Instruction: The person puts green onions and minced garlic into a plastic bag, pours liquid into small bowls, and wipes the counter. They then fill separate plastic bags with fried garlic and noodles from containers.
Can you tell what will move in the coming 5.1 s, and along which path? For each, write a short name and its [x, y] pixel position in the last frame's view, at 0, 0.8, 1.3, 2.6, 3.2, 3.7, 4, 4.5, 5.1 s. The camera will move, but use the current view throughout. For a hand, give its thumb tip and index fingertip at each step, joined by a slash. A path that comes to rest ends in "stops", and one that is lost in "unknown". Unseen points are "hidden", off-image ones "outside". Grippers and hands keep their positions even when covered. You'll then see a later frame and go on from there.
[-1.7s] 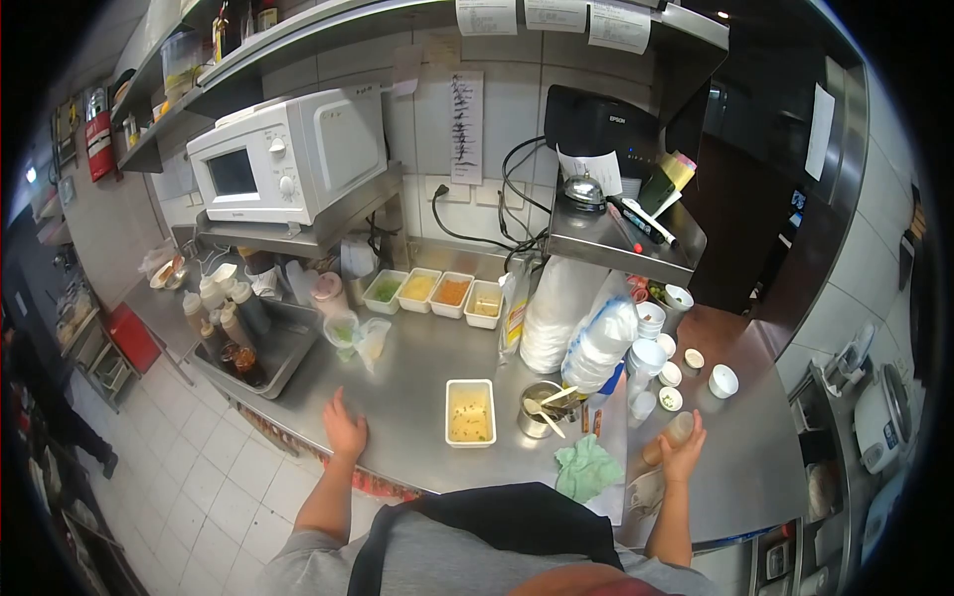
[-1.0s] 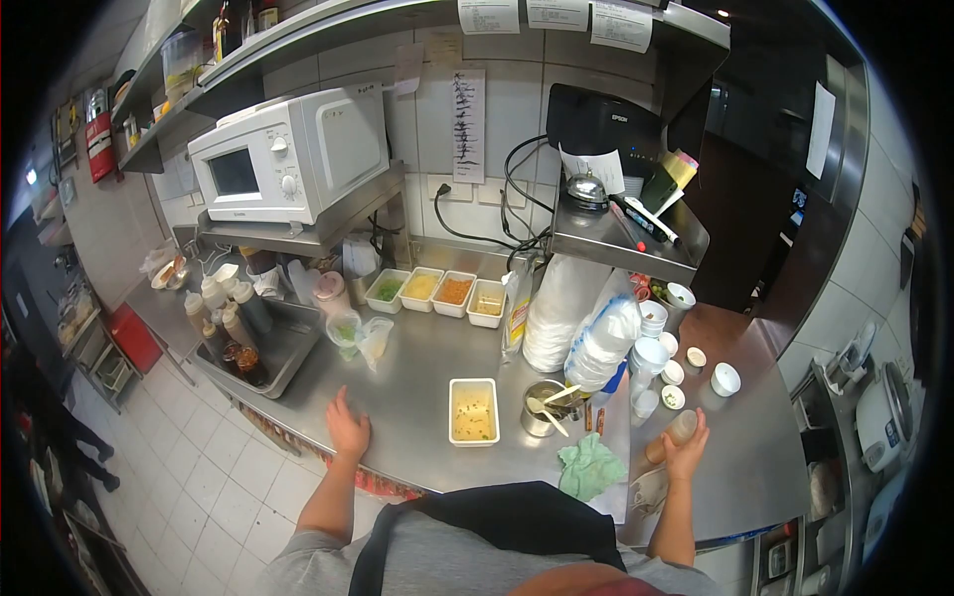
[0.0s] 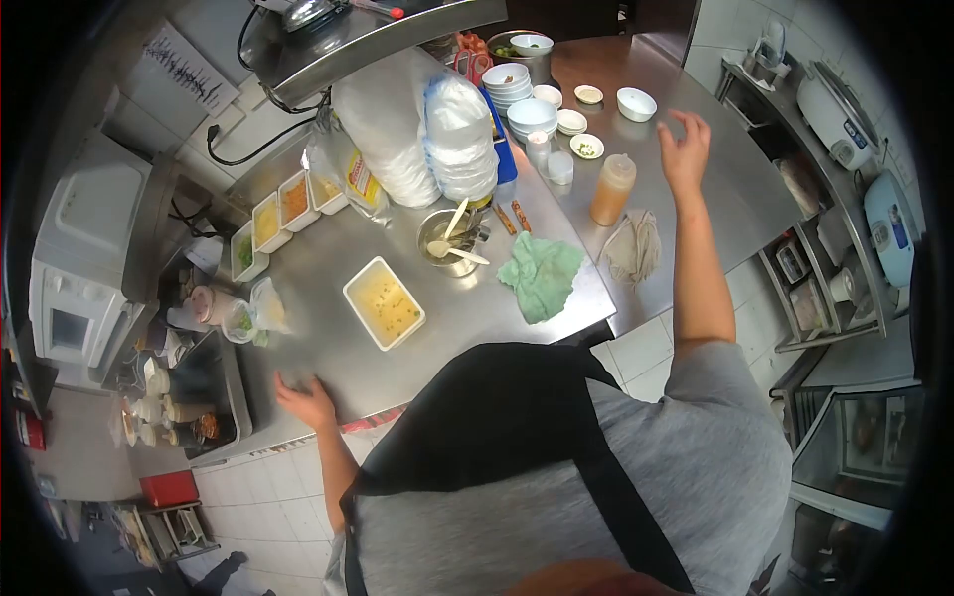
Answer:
squeeze bottle of orange sauce: [613, 189] [613, 189] [613, 189] [613, 189] [614, 184] [720, 190] [696, 166] [679, 155] [681, 133]
left hand: [311, 382]/[276, 373] [302, 363]/[277, 354] [294, 245]/[297, 231] [245, 314]/[246, 312] [350, 257]/[349, 245] [638, 134]/[638, 133] [636, 136]/[639, 134] [642, 142]/[646, 113] [642, 111]/[637, 78]
right hand: [655, 124]/[669, 108] [578, 117]/[587, 117] [658, 152]/[658, 151] [677, 251]/[681, 246] [599, 194]/[622, 172] [709, 198]/[721, 178] [697, 179]/[700, 156] [692, 169]/[686, 149] [687, 131]/[678, 126]

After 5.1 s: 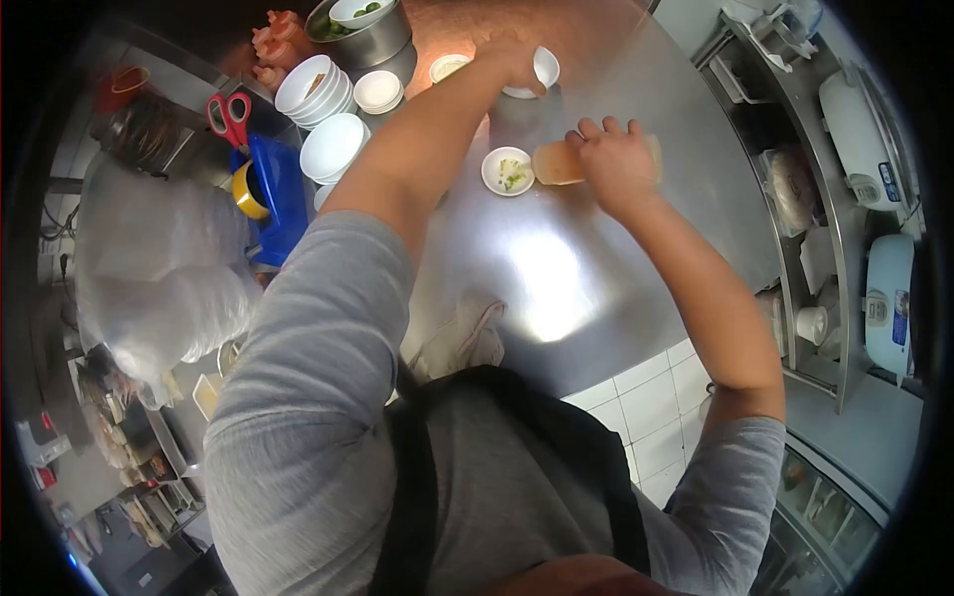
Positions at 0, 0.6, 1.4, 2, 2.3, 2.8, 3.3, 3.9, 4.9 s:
squeeze bottle of orange sauce: [587, 161] [577, 153] [578, 160] [576, 164] [578, 171] [569, 166] [542, 121] [534, 119] [535, 114]
small white sauce bowl: [414, 183] [414, 183] [429, 180] [474, 134] stops
larger white bowl: [534, 72] [459, 23] [446, 20] stops
left hand: [538, 98]/[544, 38] [468, 23]/outside [426, 173]/[394, 180] [479, 152]/[449, 140] [478, 199]/[443, 170] outside outside outside [231, 456]/[221, 464]
right hand: [597, 163]/[585, 148] [590, 153]/[576, 140] [588, 161]/[576, 146] [586, 164]/[574, 152] [593, 179]/[580, 160] [562, 203]/[563, 157] [561, 140]/[531, 105] [537, 119]/[523, 101] [542, 111]/[525, 97]

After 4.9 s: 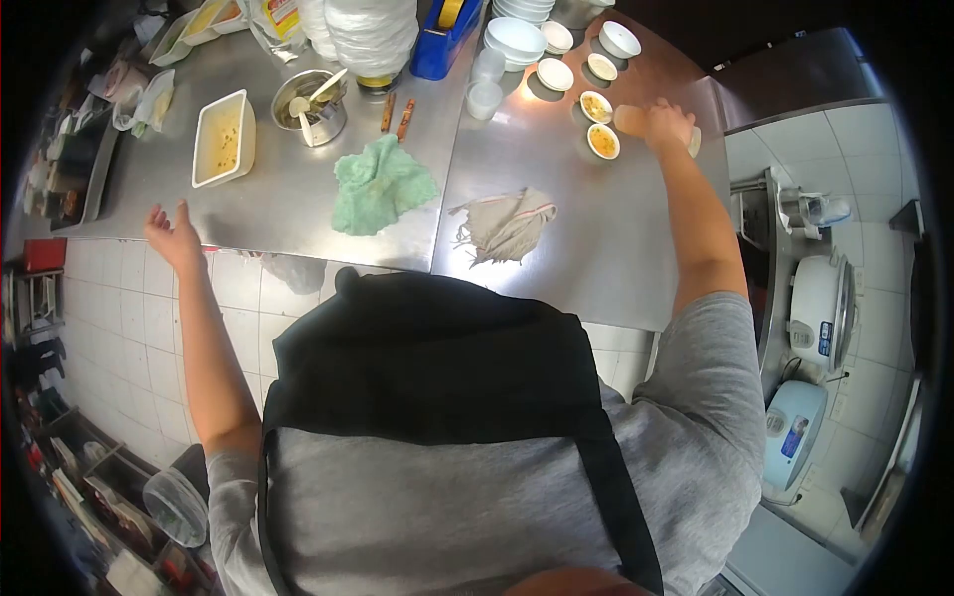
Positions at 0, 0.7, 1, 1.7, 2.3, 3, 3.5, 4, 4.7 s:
squeeze bottle of orange sauce: [645, 125] [645, 129] [639, 141] [374, 125] [96, 200] [56, 164] [76, 152] outside outside
green cloth: [382, 185] [382, 185] [382, 185] [382, 185] [382, 185] [382, 185] [382, 185] [470, 167] [641, 228]
left hand: [180, 201]/[158, 207] [216, 186]/[187, 191] [212, 188]/[181, 192] [232, 196]/[207, 134] [109, 206]/[92, 189] unknown
right hand: [658, 124]/[652, 112] [657, 134]/[657, 122] [637, 161]/[650, 138] [357, 171]/[382, 81] [93, 193]/[57, 193] [98, 155]/[86, 133] [357, 161]/[372, 132] [460, 159]/[469, 155] [637, 219]/[651, 210]

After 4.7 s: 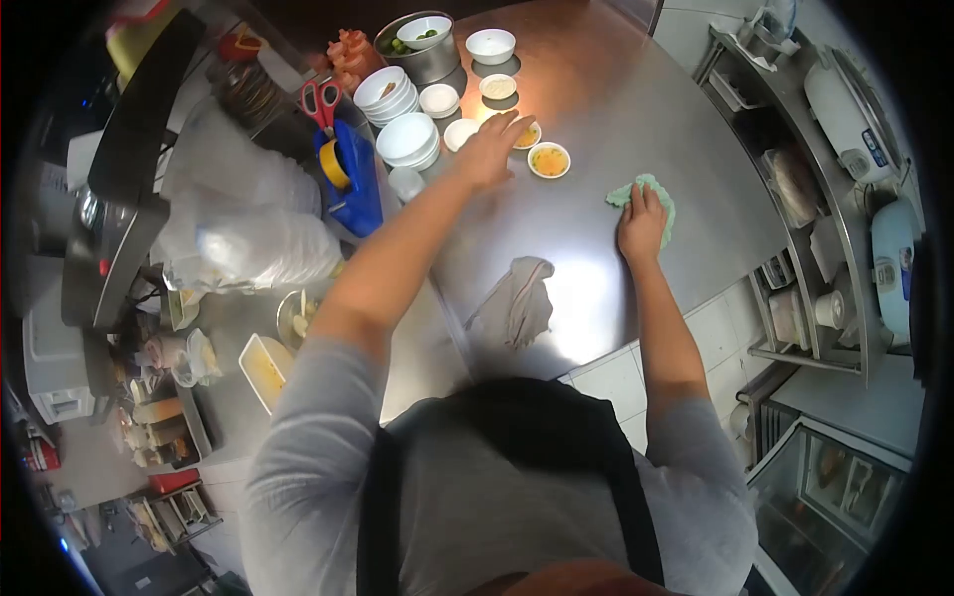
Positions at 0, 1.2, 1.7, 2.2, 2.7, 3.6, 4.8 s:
small white sauce bowl: [525, 134] [523, 87] [514, 109] [526, 116] [521, 116] stops
green cloth: [642, 204] [509, 133] [548, 128] [617, 180] [608, 112] [546, 245] [554, 240]
left hand: [508, 176]/[529, 121] [508, 106]/[537, 75] [507, 127]/[523, 97] [525, 137]/[530, 101] [551, 187]/[568, 149] [545, 176]/[554, 140] [514, 157]/[496, 129]
right hand: [629, 204]/[636, 185] [512, 127]/[499, 130] [550, 132]/[545, 140] [620, 176]/[614, 181] [610, 114]/[602, 96] [550, 239]/[540, 241] [523, 137]/[519, 102]

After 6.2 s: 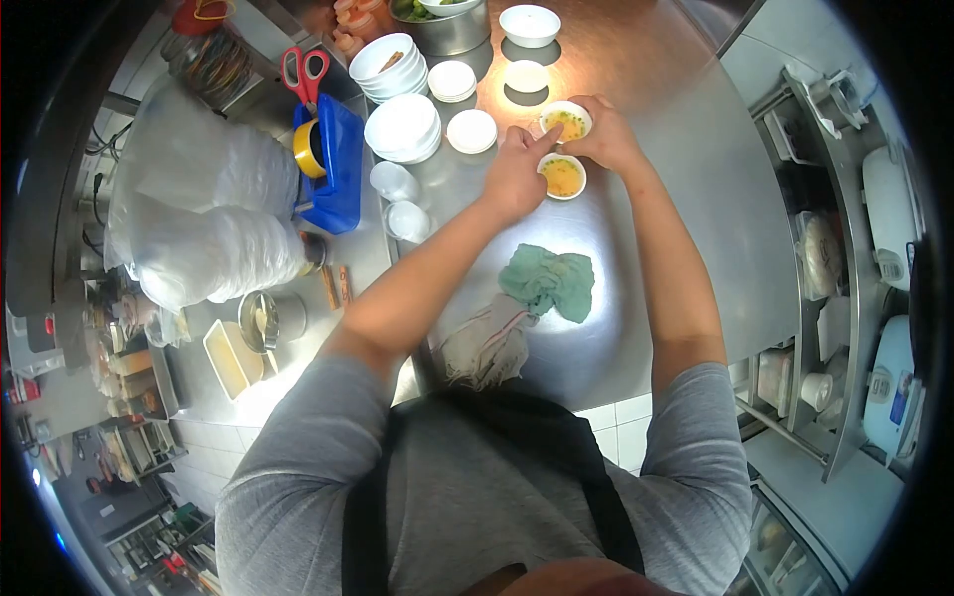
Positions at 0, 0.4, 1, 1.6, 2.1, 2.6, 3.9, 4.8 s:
small white sauce bowl: [560, 176] [560, 176] [560, 176] [560, 176] [560, 176] [560, 176] [560, 176] [563, 151]
small white sauce bowl: [565, 124] [587, 122] [631, 138] [576, 128] [524, 149] [514, 178] [543, 110] [543, 110]
green cloth: [549, 282] [556, 295] [562, 120] [515, 181] [495, 191] [476, 174] [501, 260] [502, 184]
left hand: [536, 179]/[551, 132] [536, 295]/[560, 283] [541, 127]/[566, 121] [508, 174]/[503, 161] [489, 167]/[470, 162] [480, 158]/[468, 147] [476, 283]/[488, 269] [502, 186]/[512, 168]
right hand: [564, 149]/[572, 102] [585, 148]/[595, 107] [626, 161]/[638, 121] [572, 157]/[585, 112] [523, 179]/[533, 131] [518, 217]/[513, 159] [546, 158]/[569, 105] [551, 173]/[577, 123]

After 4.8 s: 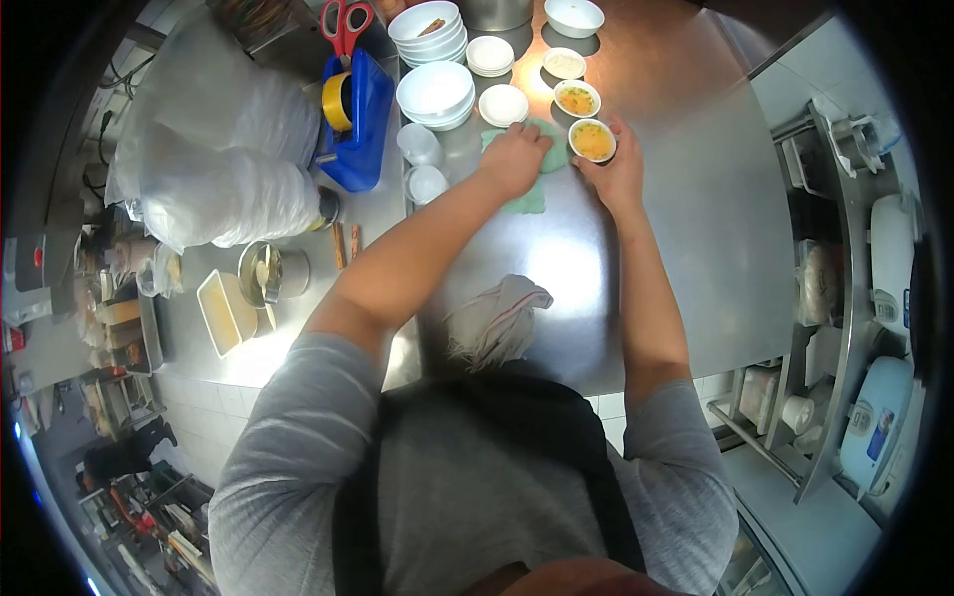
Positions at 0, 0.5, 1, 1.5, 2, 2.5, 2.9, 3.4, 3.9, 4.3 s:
green cloth: [528, 164] [465, 257] [461, 346] [734, 388] [321, 322] [292, 331] [214, 368] [231, 286] [178, 315] [149, 310]
beige rag with red stripe: [495, 322] [497, 333] [405, 298] [326, 319] [278, 374] [269, 374] [211, 400] [203, 314] [161, 332] [135, 335]
white rectangular tub with yellow food: [227, 311] [227, 311] [227, 311] [227, 311] [227, 311] [194, 328] [171, 401] [167, 432] [156, 426] [156, 396]
left hand: [529, 165]/[541, 150] [485, 363]/[512, 339] [350, 355]/[368, 352] [337, 373]/[328, 346] [287, 387]/[258, 370] [196, 356]/[186, 347] [179, 422]/[171, 419] [175, 448]/[170, 447] [162, 444]/[156, 440] [159, 413]/[153, 409]
right hand: [580, 160]/[613, 116] [497, 263]/[485, 247] [494, 361]/[481, 354] [738, 380]/[740, 381] [330, 345]/[330, 310] [309, 360]/[292, 347] [239, 384]/[221, 386] [240, 323]/[220, 316] [192, 341]/[183, 344] [163, 325]/[155, 326]

